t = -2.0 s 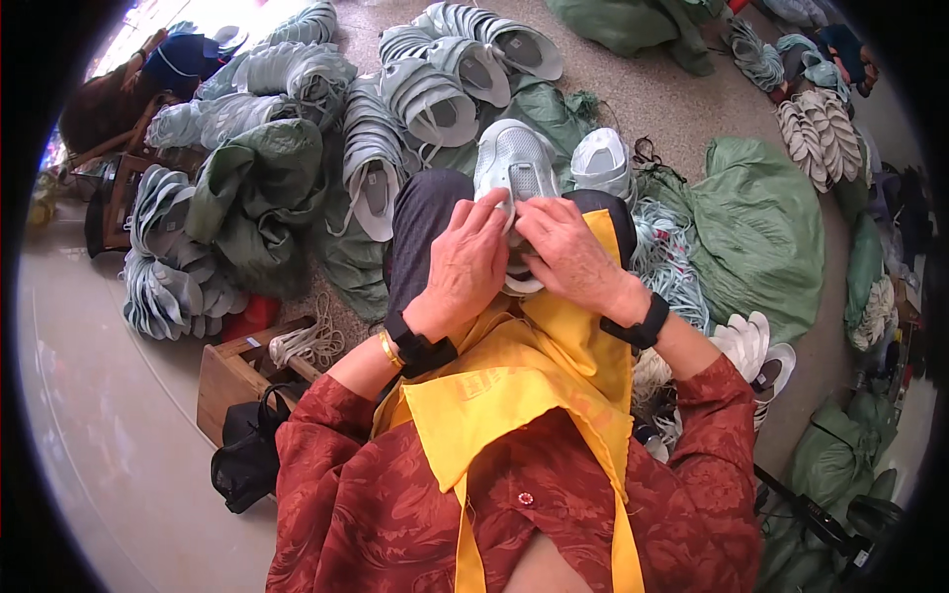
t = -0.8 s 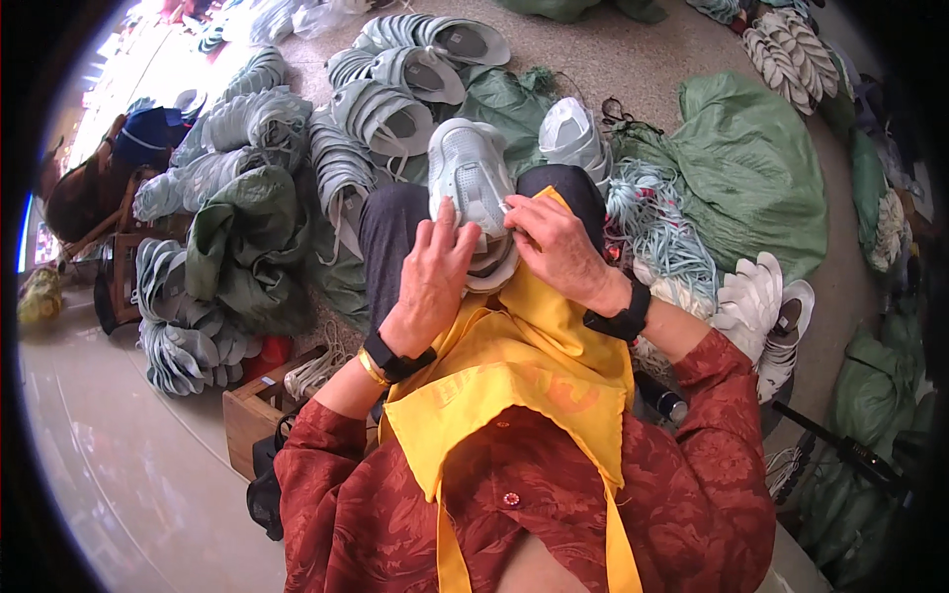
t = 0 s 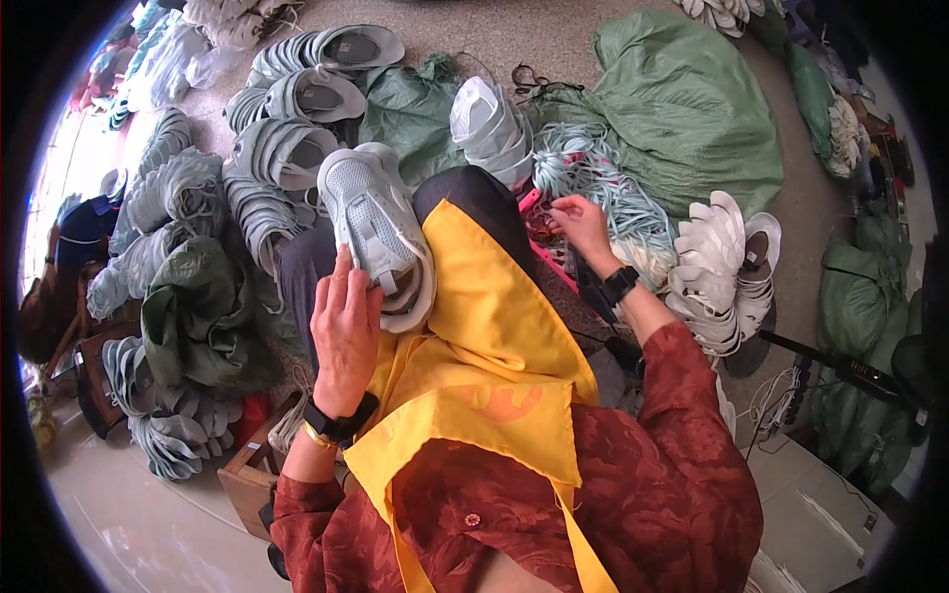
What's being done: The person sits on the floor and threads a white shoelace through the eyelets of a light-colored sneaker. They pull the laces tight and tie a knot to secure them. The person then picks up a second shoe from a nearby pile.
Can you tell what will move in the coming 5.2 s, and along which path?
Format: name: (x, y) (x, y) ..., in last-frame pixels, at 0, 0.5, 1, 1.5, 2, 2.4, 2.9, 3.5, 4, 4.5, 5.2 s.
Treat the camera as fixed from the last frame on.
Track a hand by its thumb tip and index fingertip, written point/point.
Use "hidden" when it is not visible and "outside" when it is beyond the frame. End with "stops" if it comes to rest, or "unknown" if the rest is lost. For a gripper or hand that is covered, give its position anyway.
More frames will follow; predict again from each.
pale flat shoelace: hidden hidden (585, 168) (396, 253) (468, 258) (478, 233) (499, 213) (432, 236) (402, 226) (407, 226) (382, 197)
left hand: (369, 290)/(361, 278) (363, 301)/(357, 295) (375, 296)/(364, 282) (399, 273)/(390, 242) (390, 295)/(379, 297) (373, 293)/(360, 293) (359, 282)/(357, 293) (393, 266)/(386, 272) (372, 259)/(348, 254) (370, 264)/(353, 259) (370, 209)/(347, 209)
right hand: (551, 210)/(552, 206) (555, 193)/(556, 195) (587, 152)/(585, 163) (424, 256)/(416, 249) (553, 228)/(551, 232) (611, 178)/(608, 182) (657, 154)/(657, 157) (456, 208)/(443, 194) (409, 231)/(419, 215) (417, 234)/(427, 222) (404, 193)/(409, 191)

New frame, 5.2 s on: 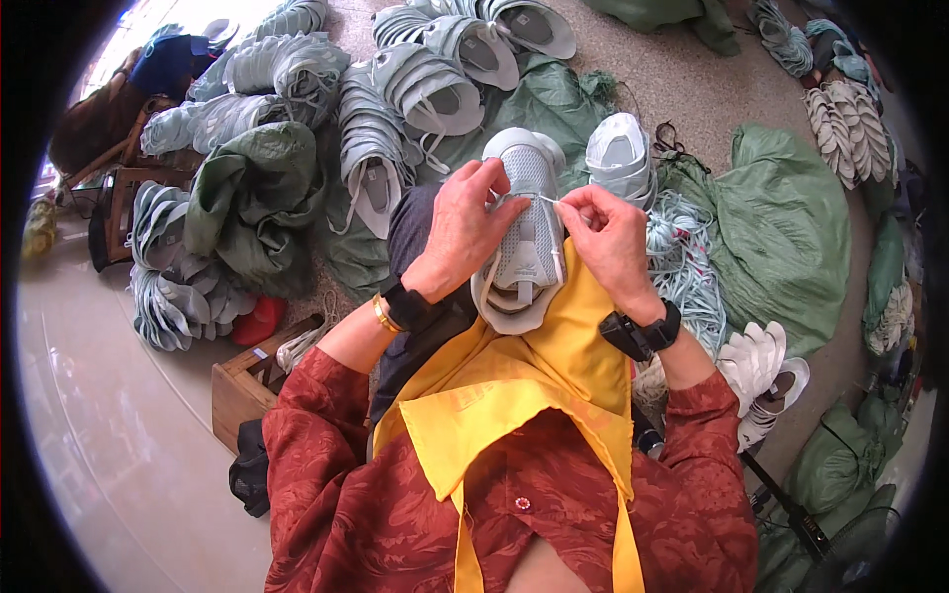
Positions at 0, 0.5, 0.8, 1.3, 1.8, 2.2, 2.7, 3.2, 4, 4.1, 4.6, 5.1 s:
pale flat shoelace: (540, 197) (539, 195) (537, 194) (534, 194) (534, 194) (525, 195) (519, 196) (503, 192) (477, 186) (480, 189) (500, 189) (518, 190)
left hand: (522, 201)/(500, 189) (522, 198)/(504, 189) (522, 196)/(504, 190) (521, 195)/(503, 191) (520, 197)/(500, 194) (503, 201)/(497, 197) (505, 196)/(498, 193) (513, 189)/(511, 183) (450, 180)/(448, 175) (454, 188)/(452, 181) (484, 185)/(483, 179) (482, 196)/(482, 191)
right hand: (562, 206)/(566, 206) (557, 199)/(561, 197) (554, 197)/(559, 197) (547, 194)/(551, 193) (547, 195)/(551, 192) (544, 196)/(548, 193) (533, 194)/(537, 187) (536, 194)/(542, 186) (498, 190)/(495, 185) (500, 187)/(499, 181) (494, 182)/(498, 180) (545, 194)/(539, 178)

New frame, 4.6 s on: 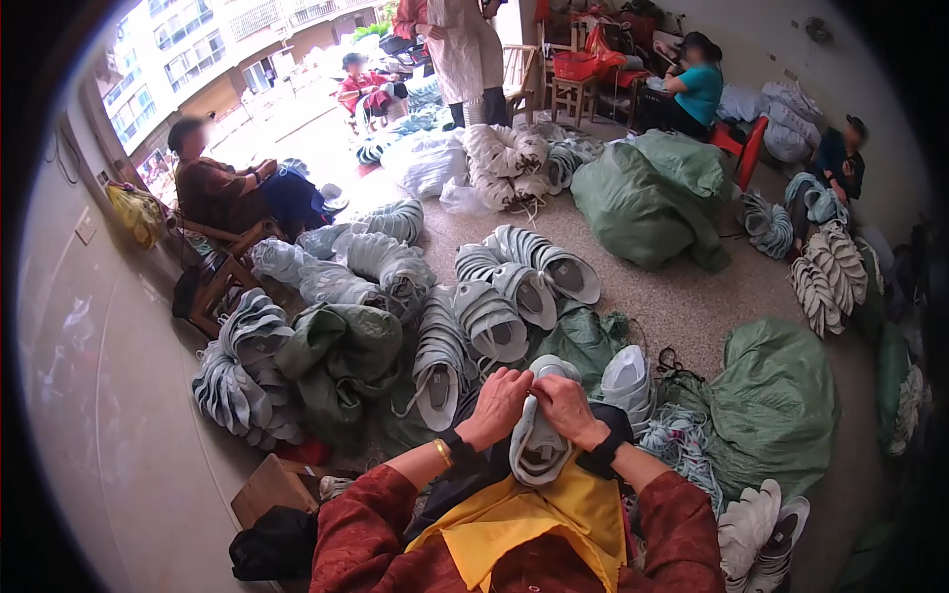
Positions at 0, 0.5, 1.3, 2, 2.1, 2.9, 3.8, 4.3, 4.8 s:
left hand: (526, 391)/(526, 386) (524, 399)/(524, 396) (519, 397)/(520, 391) (322, 347)/(322, 349) (311, 337)/(309, 340) (251, 347)/(246, 347) (224, 326)/(221, 326) (281, 305)/(277, 305) (475, 434)/(469, 438)
right hand: (533, 389)/(535, 388) (565, 399)/(562, 389) (574, 402)/(575, 399) (670, 407)/(668, 407) (680, 409)/(678, 408) (782, 440)/(779, 435) (801, 454)/(799, 450) (770, 430)/(768, 437) (631, 440)/(625, 436)

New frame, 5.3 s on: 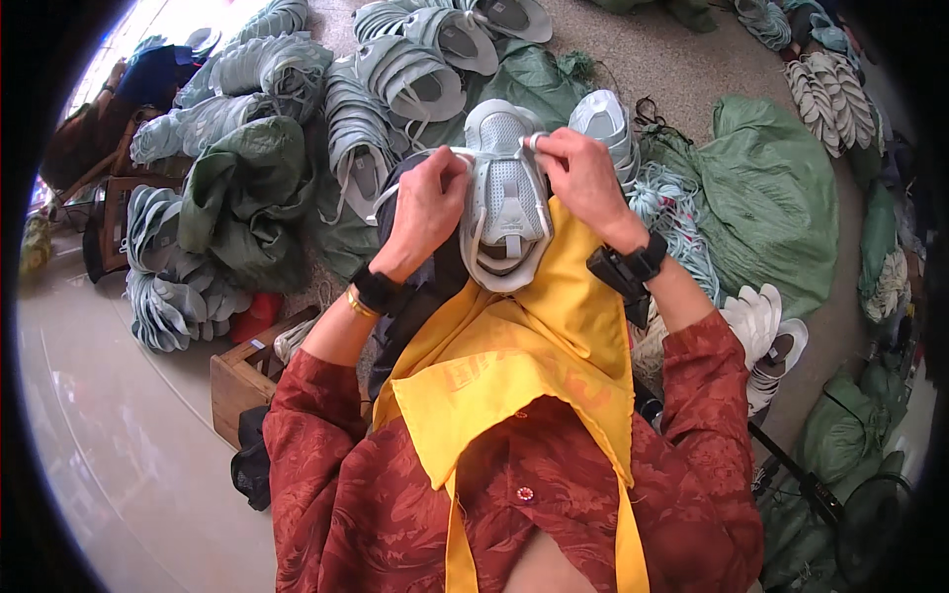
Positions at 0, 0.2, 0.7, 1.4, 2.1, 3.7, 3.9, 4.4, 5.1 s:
left hand: (462, 174)/(456, 172) (468, 163)/(462, 162) (469, 162)/(466, 162) (474, 155)/(470, 158) (478, 156)/(467, 154) (503, 166)/(479, 159) (510, 166)/(480, 155) (510, 169)/(481, 153) (488, 181)/(474, 164)
right hand: (544, 153)/(535, 149) (544, 150)/(531, 140) (532, 157)/(529, 147) (532, 160)/(533, 152) (532, 160)/(534, 153) (523, 166)/(531, 163) (526, 165)/(527, 156) (534, 164)/(529, 157) (527, 166)/(528, 162)

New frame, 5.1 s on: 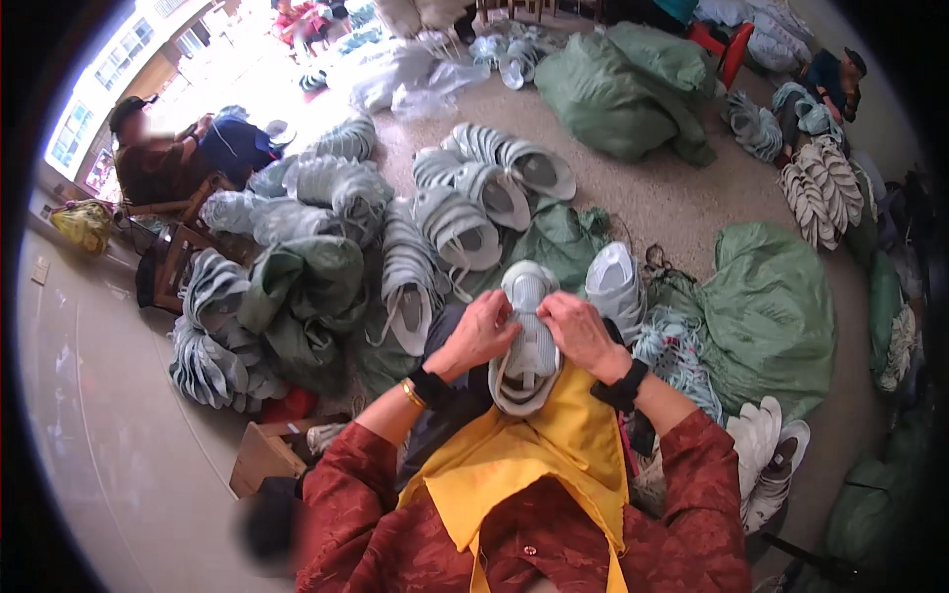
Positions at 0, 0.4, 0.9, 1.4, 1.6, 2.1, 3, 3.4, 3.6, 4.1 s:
pale flat shoelace: (528, 311) (523, 312) (518, 312) (519, 308) (526, 313) (575, 271) (580, 293) (597, 284) (607, 251) (608, 237)
left hand: (515, 328)/(504, 313) (514, 321)/(509, 304) (513, 315)/(508, 306) (509, 315)/(507, 306) (505, 313)/(503, 306) (512, 313)/(503, 309) (534, 324)/(520, 314) (577, 315)/(559, 288) (596, 280)/(584, 266) (604, 266)/(595, 269)
right hand: (545, 316)/(546, 313) (540, 314)/(541, 309) (524, 316)/(527, 312) (523, 311)/(529, 309) (537, 316)/(546, 315) (629, 231)/(625, 250) (687, 265)/(671, 272) (655, 258)/(653, 265) (635, 239)/(637, 249) (634, 209)/(619, 187)

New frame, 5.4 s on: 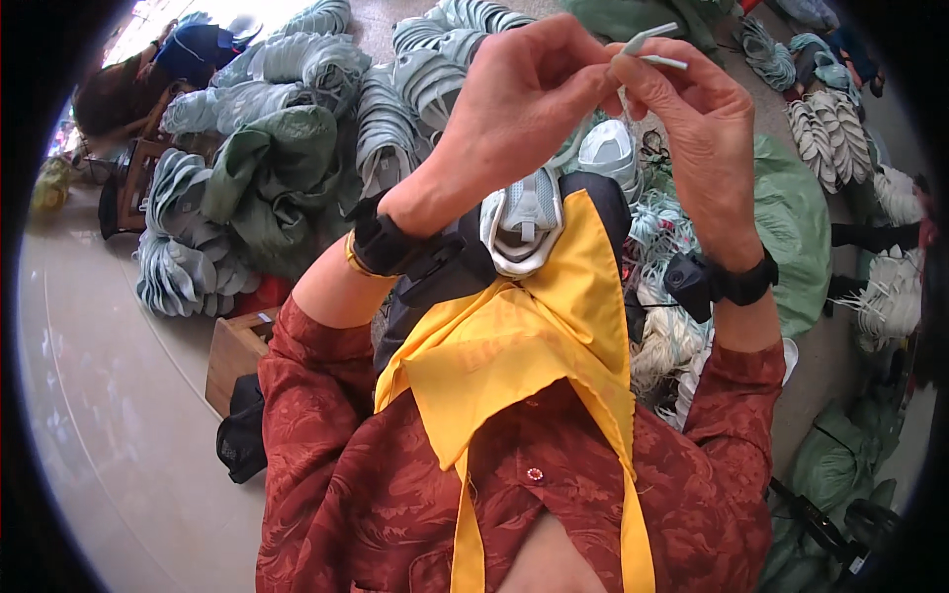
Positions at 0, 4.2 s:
pale flat shoelace: (623, 74) (702, 158)
left hand: (610, 78)/(612, 83) (498, 152)/(482, 152)

